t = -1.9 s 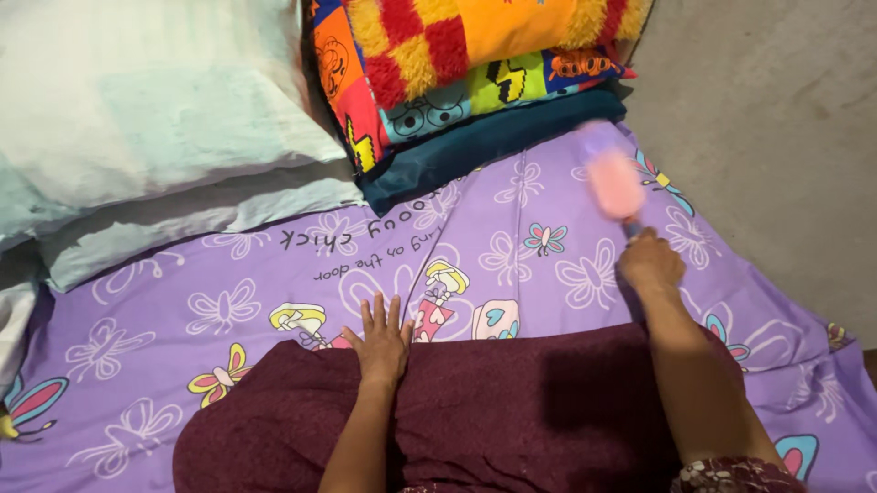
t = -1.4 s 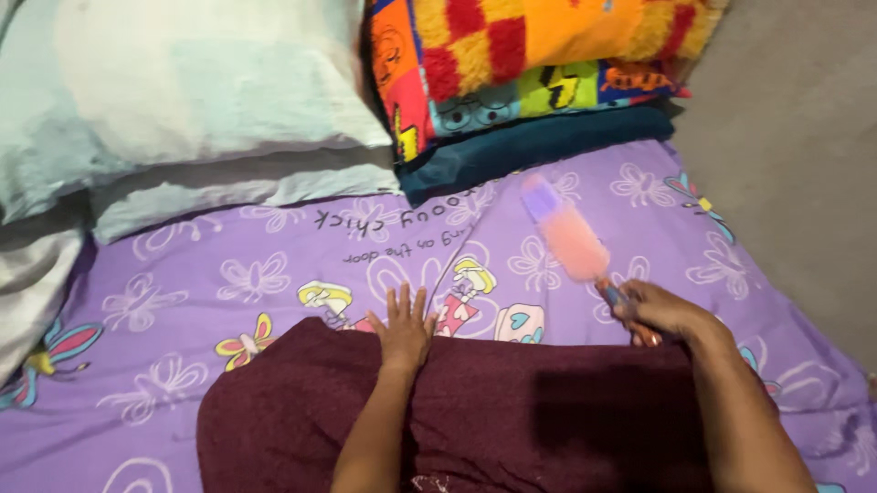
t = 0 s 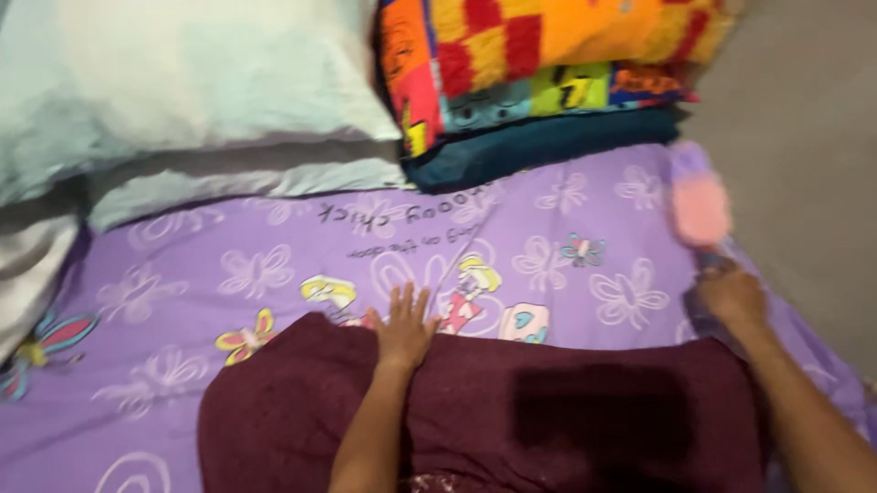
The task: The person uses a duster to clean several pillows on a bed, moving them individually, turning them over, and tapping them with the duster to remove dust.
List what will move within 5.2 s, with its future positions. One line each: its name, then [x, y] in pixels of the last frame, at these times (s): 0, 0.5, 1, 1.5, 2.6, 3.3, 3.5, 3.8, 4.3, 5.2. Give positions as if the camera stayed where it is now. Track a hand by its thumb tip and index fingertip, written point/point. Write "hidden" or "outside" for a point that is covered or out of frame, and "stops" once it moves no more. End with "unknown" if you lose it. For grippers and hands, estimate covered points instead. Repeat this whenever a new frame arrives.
pink and purple fluffy duster: [703, 216] [698, 211] [637, 241] [623, 245] [567, 257] [592, 223] [659, 209] [607, 235] [518, 277] [231, 280]
left hand: [438, 316]/[427, 287] [460, 323]/[455, 293] [461, 322]/[456, 291] [459, 323]/[455, 292] [459, 323]/[452, 293] [458, 324]/[451, 293] [460, 323]/[453, 293] [459, 324]/[452, 294] [455, 321]/[447, 290] [393, 322]/[361, 281]
right hand: [704, 268]/[715, 264] [698, 273]/[702, 256] [684, 295]/[677, 277] [671, 300]/[660, 280] [635, 295]/[625, 274] [629, 273]/[629, 259] [674, 262]/[681, 253] [658, 285]/[656, 269] [593, 294]/[579, 278] [313, 288]/[289, 272]

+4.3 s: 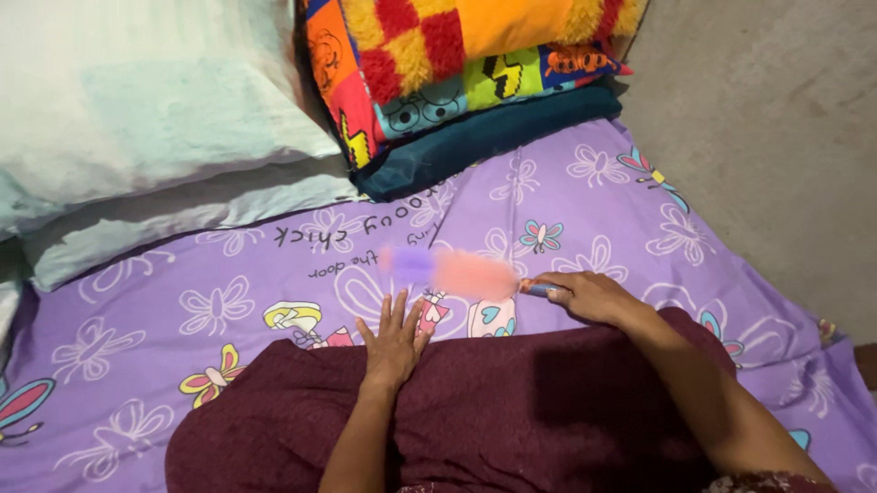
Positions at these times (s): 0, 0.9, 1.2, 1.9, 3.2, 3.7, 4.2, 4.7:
pink and purple fluffy duster: [482, 277] [192, 324] [274, 267] [488, 259] [612, 211] [634, 206] [572, 234] [585, 226]
left hand: [429, 330]/[418, 300] [369, 340]/[332, 304] [368, 341]/[334, 305] [396, 342]/[380, 307] [416, 335]/[400, 301] stops
right hand: [556, 282]/[542, 269] [278, 320]/[253, 307] [342, 287]/[310, 277] [562, 279]/[548, 266] [644, 249]/[649, 245] [658, 250]/[660, 244] [631, 263]/[621, 253] [643, 260]/[632, 250]

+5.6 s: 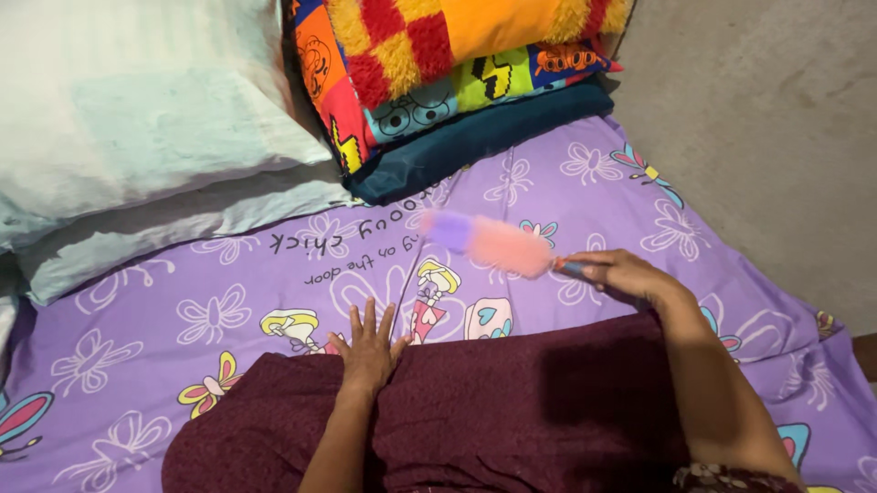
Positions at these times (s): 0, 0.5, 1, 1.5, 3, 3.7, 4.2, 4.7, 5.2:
pink and purple fluffy duster: [517, 251] [538, 238] [579, 191] [632, 177] [525, 236] [635, 169] [523, 40] [531, 46] [523, 164]
right hand: [584, 270]/[569, 261] [615, 258]/[602, 246] [631, 242]/[624, 226] [652, 229]/[653, 215] [586, 257]/[574, 249] [653, 219]/[662, 206] [542, 142]/[548, 114] [531, 146]/[539, 120] [583, 201]/[568, 185]

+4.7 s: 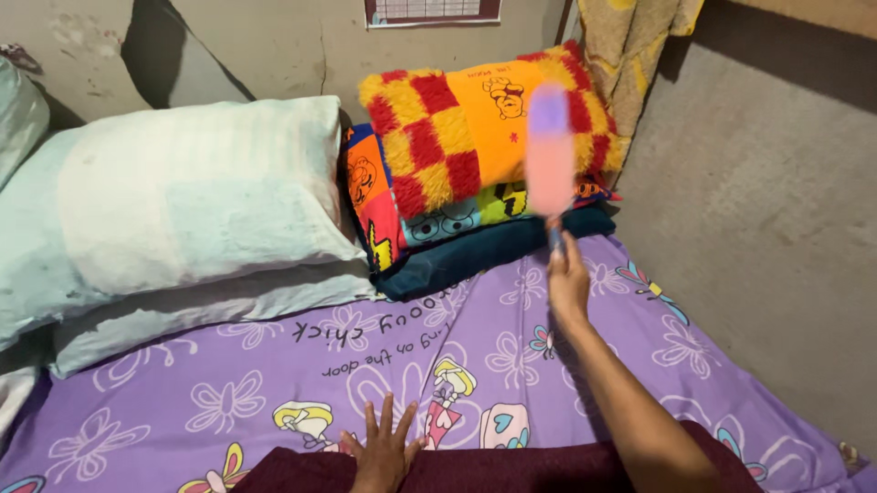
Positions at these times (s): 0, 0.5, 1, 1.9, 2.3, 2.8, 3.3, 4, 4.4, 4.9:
pink and purple fluffy duster: [551, 178] [542, 273] [556, 272] [631, 265] [601, 299] [576, 315] [532, 345] [592, 311] [531, 351] [529, 329]
right hand: [551, 259]/[558, 237] [599, 312]/[584, 295] [610, 318]/[603, 303] [654, 317]/[653, 300] [639, 334]/[629, 327] [632, 347]/[625, 339] [600, 365]/[589, 359] [634, 347]/[627, 341] [606, 364]/[595, 353] [600, 357]/[586, 347]

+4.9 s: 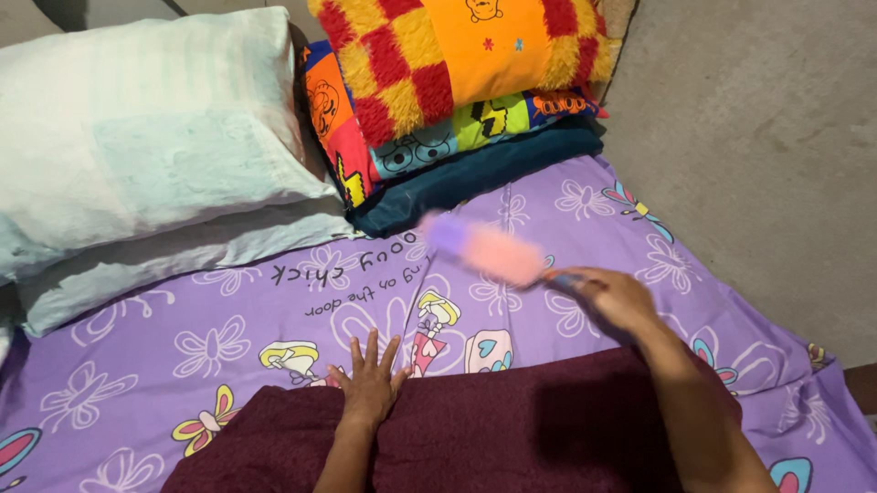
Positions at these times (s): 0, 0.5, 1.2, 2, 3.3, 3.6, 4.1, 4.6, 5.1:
pink and purple fluffy duster: [510, 259] [588, 215] [474, 279] [332, 276] [272, 134] [266, 225] [317, 265] [576, 210] [638, 199]
left hand: [408, 369]/[396, 338] [406, 369]/[395, 337] [384, 352]/[372, 328] [368, 350]/[351, 329] [372, 352]/[355, 330] [370, 351]/[354, 330] [370, 351]/[355, 330] [368, 356]/[353, 333] [361, 353]/[346, 330]
right hand: [581, 281]/[568, 272] [626, 258]/[626, 249] [544, 291]/[533, 282] [414, 273]/[400, 258] [343, 199]/[335, 181] [357, 227]/[346, 212] [400, 261]/[386, 248] [623, 229]/[619, 222] [658, 244]/[658, 236]

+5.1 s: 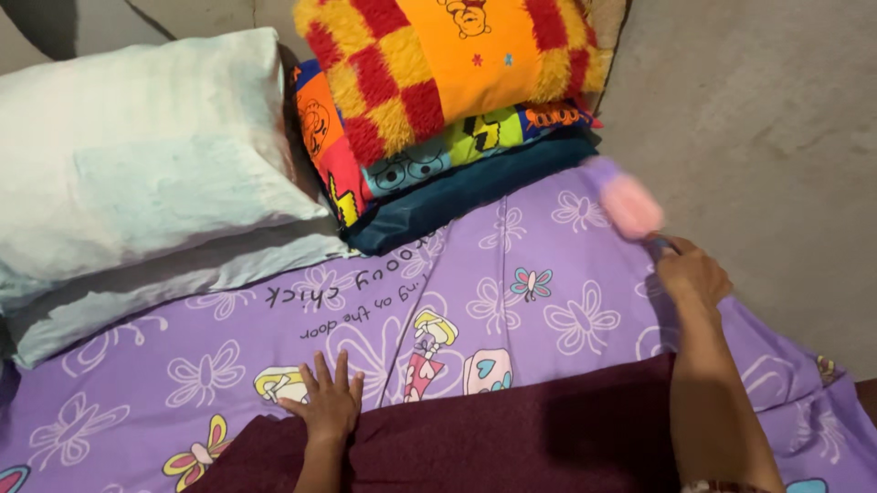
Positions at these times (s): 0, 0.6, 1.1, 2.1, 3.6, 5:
pink and purple fluffy duster: [634, 211] [622, 214] [592, 236] [555, 258] [591, 227] [581, 260]
left hand: [357, 374]/[341, 350] [357, 374]/[340, 351] [356, 375]/[339, 351] [356, 375]/[338, 351] [357, 375]/[339, 351] [464, 358]/[453, 329]
right hand: [657, 257]/[657, 249] [648, 262]/[647, 254] [636, 275]/[631, 264] [622, 290]/[610, 276] [651, 268]/[646, 254] [637, 300]/[632, 291]

